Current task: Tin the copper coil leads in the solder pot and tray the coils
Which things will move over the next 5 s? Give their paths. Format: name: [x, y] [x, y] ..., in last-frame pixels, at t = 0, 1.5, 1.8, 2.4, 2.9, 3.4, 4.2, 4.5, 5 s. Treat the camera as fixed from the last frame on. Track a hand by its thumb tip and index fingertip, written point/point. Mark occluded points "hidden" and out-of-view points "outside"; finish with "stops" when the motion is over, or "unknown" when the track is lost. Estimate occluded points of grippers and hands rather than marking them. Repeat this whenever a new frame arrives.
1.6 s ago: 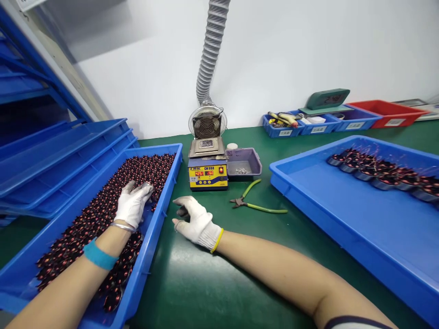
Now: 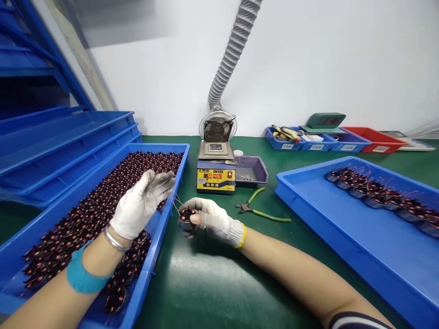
copper coil with wire leads: [187, 218] hidden [219, 126] [269, 160] [397, 224] hidden hidden hidden hidden
left hand: [150, 171]/[163, 173] [197, 238]/[197, 219] stops

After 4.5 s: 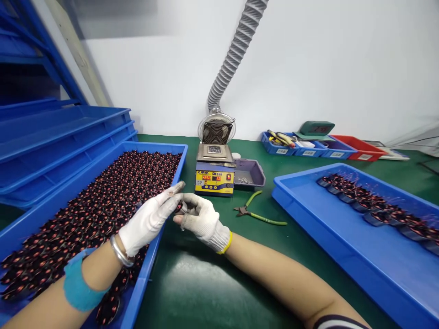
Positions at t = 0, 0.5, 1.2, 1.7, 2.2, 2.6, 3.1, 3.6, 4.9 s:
copper coil with wire leads: [180, 208] [182, 201] [195, 190] [218, 130] [211, 136] [214, 132] [219, 130] [225, 129] [265, 174]
right hand: [173, 219]/[176, 199] [181, 216]/[181, 194] [194, 196]/[192, 178] [216, 125]/[224, 124] [209, 135]/[218, 128] [211, 130]/[220, 124] unknown

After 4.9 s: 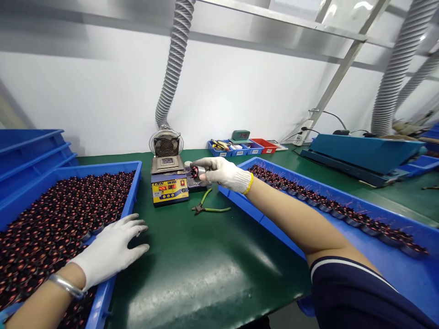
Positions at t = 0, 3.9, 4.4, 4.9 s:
copper coil with wire leads: [198, 173] [282, 194] hidden hidden
right hand: [200, 179]/[191, 165] [278, 195]/[280, 191] [240, 191]/[236, 186] [149, 294]/[143, 277]

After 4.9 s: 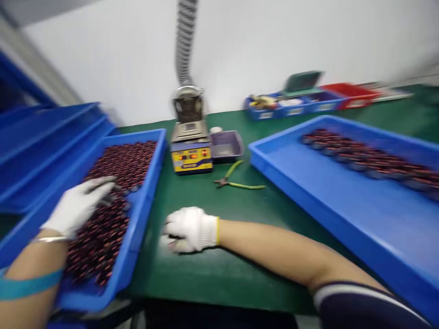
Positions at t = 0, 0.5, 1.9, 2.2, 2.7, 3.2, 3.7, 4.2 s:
copper coil with wire leads: hidden hidden [117, 213] [126, 209] [128, 211] [140, 207] [155, 202] [174, 195]
left hand: [110, 188]/[111, 186] [87, 281]/[74, 245] [112, 209]/[122, 209] [125, 203]/[131, 203] [122, 220]/[135, 200] [122, 224]/[129, 209] [137, 212]/[139, 201] [172, 202]/[181, 180]
right hand: [163, 252]/[161, 238] [164, 243]/[161, 235] [164, 245]/[160, 234] [164, 244]/[161, 233] [164, 244]/[160, 233] [164, 245]/[161, 233] [165, 245]/[161, 234] [175, 198]/[164, 185]

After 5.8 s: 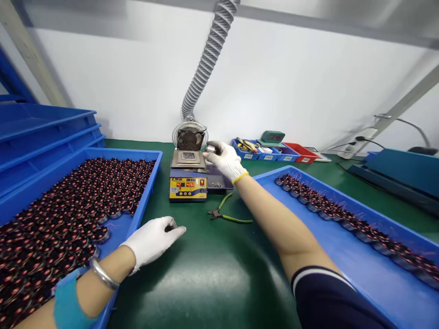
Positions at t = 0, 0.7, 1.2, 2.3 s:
copper coil with wire leads: [211, 151] [187, 140] [186, 142] [195, 135]
right hand: [204, 153]/[206, 143] [183, 139]/[191, 131] [181, 141]/[190, 134] [186, 132]/[193, 135]

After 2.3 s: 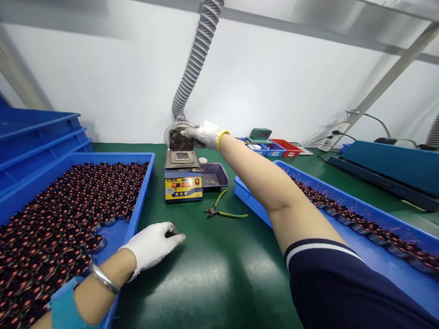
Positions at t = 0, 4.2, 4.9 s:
right hand: [179, 132]/[186, 135] [170, 222]/[165, 199] [166, 237]/[161, 212]

